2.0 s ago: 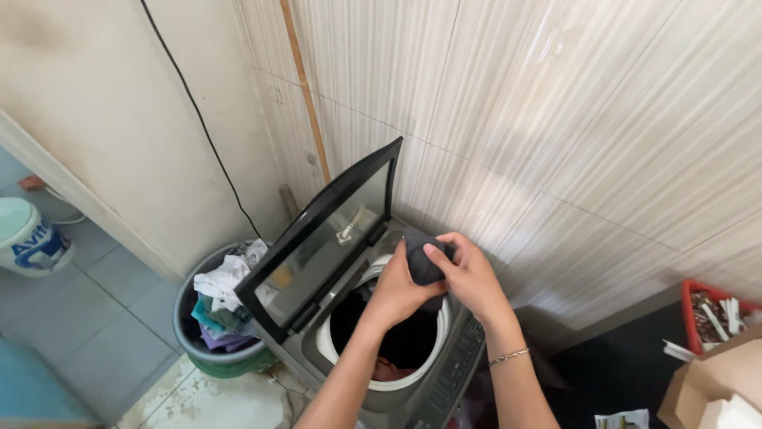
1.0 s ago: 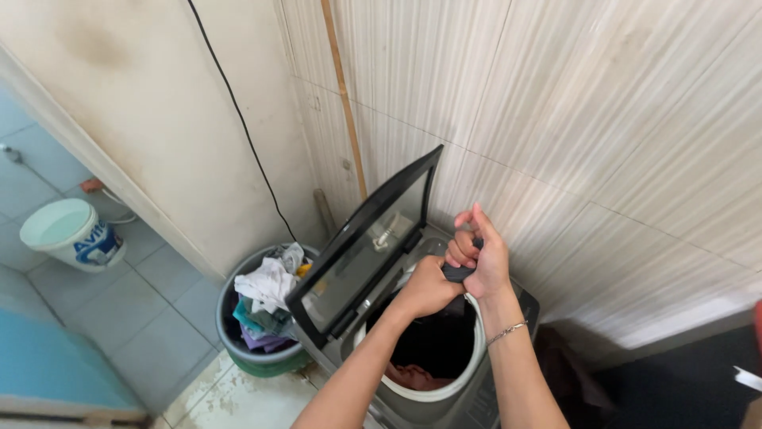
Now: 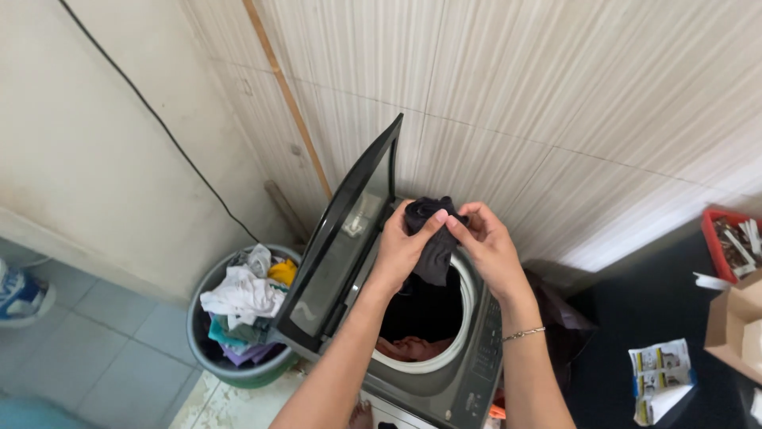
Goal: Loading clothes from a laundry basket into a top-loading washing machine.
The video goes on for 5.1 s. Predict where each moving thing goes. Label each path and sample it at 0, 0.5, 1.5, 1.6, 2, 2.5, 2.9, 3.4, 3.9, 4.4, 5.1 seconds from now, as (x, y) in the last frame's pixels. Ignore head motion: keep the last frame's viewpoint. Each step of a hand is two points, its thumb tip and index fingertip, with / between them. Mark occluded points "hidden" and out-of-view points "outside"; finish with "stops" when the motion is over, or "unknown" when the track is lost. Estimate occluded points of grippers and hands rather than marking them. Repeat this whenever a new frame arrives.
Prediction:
black underwear: (435, 238) (445, 228) (437, 234) (430, 230) (444, 245) (473, 241) (491, 257) (473, 282) (465, 288) (413, 256) (407, 244)
left hand: (440, 216)/(434, 212) (451, 223)/(434, 194) (425, 215)/(440, 212) (420, 217)/(430, 205) (409, 243)/(417, 217) (390, 235)/(387, 224) (405, 258)/(388, 247) (463, 227)/(461, 214) (451, 232)/(440, 217) (418, 225)/(416, 206) (376, 205)/(373, 177)
right hand: (452, 220)/(456, 217) (461, 233)/(464, 213) (437, 250)/(453, 213) (428, 263)/(440, 213) (499, 233)/(495, 213) (574, 205)/(575, 204) (591, 186)/(589, 190) (474, 234)/(476, 221) (458, 247)/(455, 220) (431, 243)/(427, 216) (450, 257)/(462, 243)

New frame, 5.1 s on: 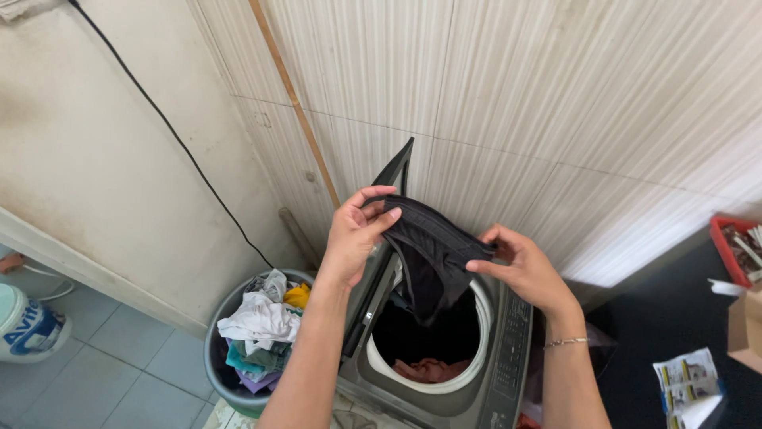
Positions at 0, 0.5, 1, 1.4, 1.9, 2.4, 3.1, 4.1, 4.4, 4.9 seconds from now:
black underwear: (429, 253) (446, 240) (474, 242) (479, 234) (461, 230) (422, 246) (442, 249) (480, 252) (479, 255) (458, 278)
left hand: (399, 216)/(395, 191) (399, 201)/(389, 179) (419, 219)/(406, 202) (475, 236)/(460, 213) (401, 237)/(399, 223) (399, 236)/(417, 233) (436, 227)/(432, 242) (469, 246)/(456, 224) (449, 243)/(436, 224) (407, 232)/(406, 230)
right hand: (470, 265)/(481, 252) (487, 250)/(480, 214) (511, 256)/(513, 241) (498, 222)/(480, 223) (465, 214)/(468, 197) (438, 238)/(443, 217) (451, 233)/(452, 240) (489, 254)/(487, 234) (499, 246)/(503, 229) (494, 238)/(502, 246)

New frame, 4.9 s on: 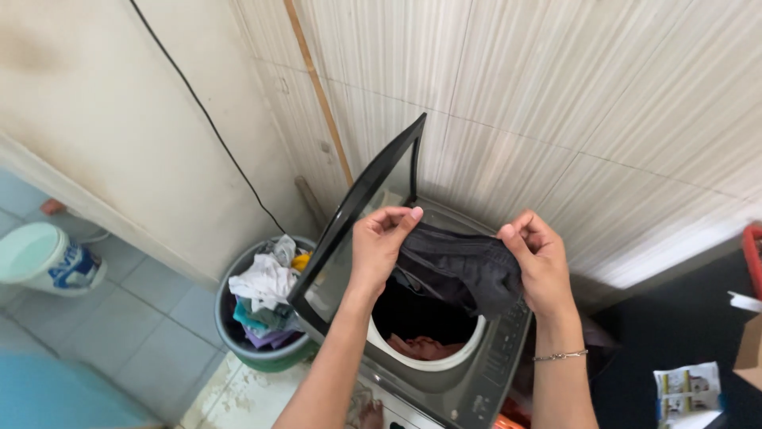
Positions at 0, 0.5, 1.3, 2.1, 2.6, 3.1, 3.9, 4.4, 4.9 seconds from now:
black underwear: (462, 267) (436, 274) (460, 271) (463, 259) (450, 241) (438, 248) (456, 261) (498, 267) (479, 264)
left hand: (415, 215)/(415, 213) (442, 240)/(443, 201) (466, 237)/(456, 198) (452, 214)/(450, 205) (410, 194)/(407, 183) (431, 219)/(433, 186) (449, 210)/(451, 182) (484, 241)/(454, 186) (474, 250)/(482, 240)
right hand: (504, 230)/(512, 239) (459, 248)/(462, 221) (480, 241)/(472, 224) (505, 235)/(498, 223) (509, 221)/(518, 211) (464, 230)/(467, 213) (489, 239)/(492, 228) (494, 233)/(487, 219) (493, 222)/(484, 214)

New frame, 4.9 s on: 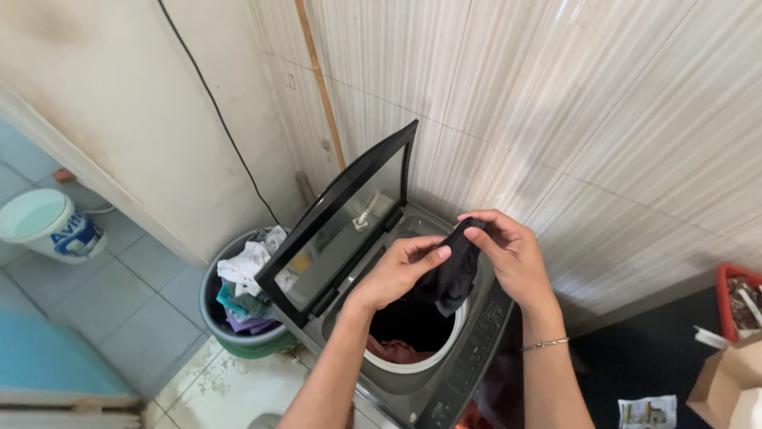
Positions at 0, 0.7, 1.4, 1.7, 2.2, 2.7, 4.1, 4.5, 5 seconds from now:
black underwear: (450, 269) (419, 278) (431, 258) (446, 252) (447, 234) (445, 239) (421, 228) (453, 241) (457, 248)
left hand: (447, 255)/(458, 247) (416, 281)/(433, 264) (407, 250)/(412, 255) (409, 253)/(428, 245) (430, 203)/(447, 207) (439, 237)/(435, 198) (417, 209)/(415, 209) (441, 218)/(437, 206) (443, 221)/(445, 232)
right hand: (468, 231)/(462, 222) (430, 240)/(427, 232) (488, 224)/(489, 215) (501, 213)/(502, 205) (451, 222)/(449, 207) (450, 222)/(445, 211) (445, 206)/(439, 217) (468, 212)/(468, 213) (470, 223)/(467, 223)

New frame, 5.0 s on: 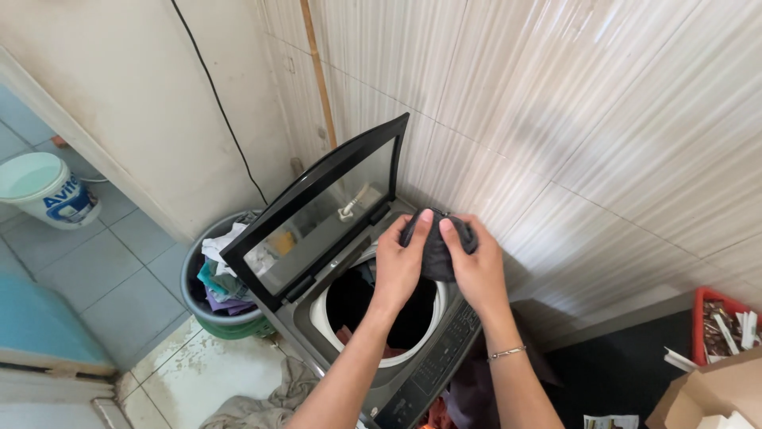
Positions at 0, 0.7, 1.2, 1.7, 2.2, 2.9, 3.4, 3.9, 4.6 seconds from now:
black underwear: (437, 244) (402, 217) (384, 235) (407, 227) (426, 235) (407, 247) (393, 221) (371, 242) (400, 238)
left hand: (425, 216)/(428, 227) (412, 201)/(398, 195) (377, 204)/(384, 222) (390, 211)/(397, 209) (415, 217)/(413, 194) (392, 214)/(396, 211) (400, 229)/(397, 184) (381, 204)/(401, 196) (394, 238)/(402, 227)
right hand: (452, 220)/(451, 220) (428, 212)/(412, 214) (410, 215)/(392, 219) (387, 236)/(409, 219) (463, 229)/(444, 224) (428, 246)/(431, 219) (400, 220)/(404, 197) (400, 207)/(410, 193) (435, 181)/(441, 175)

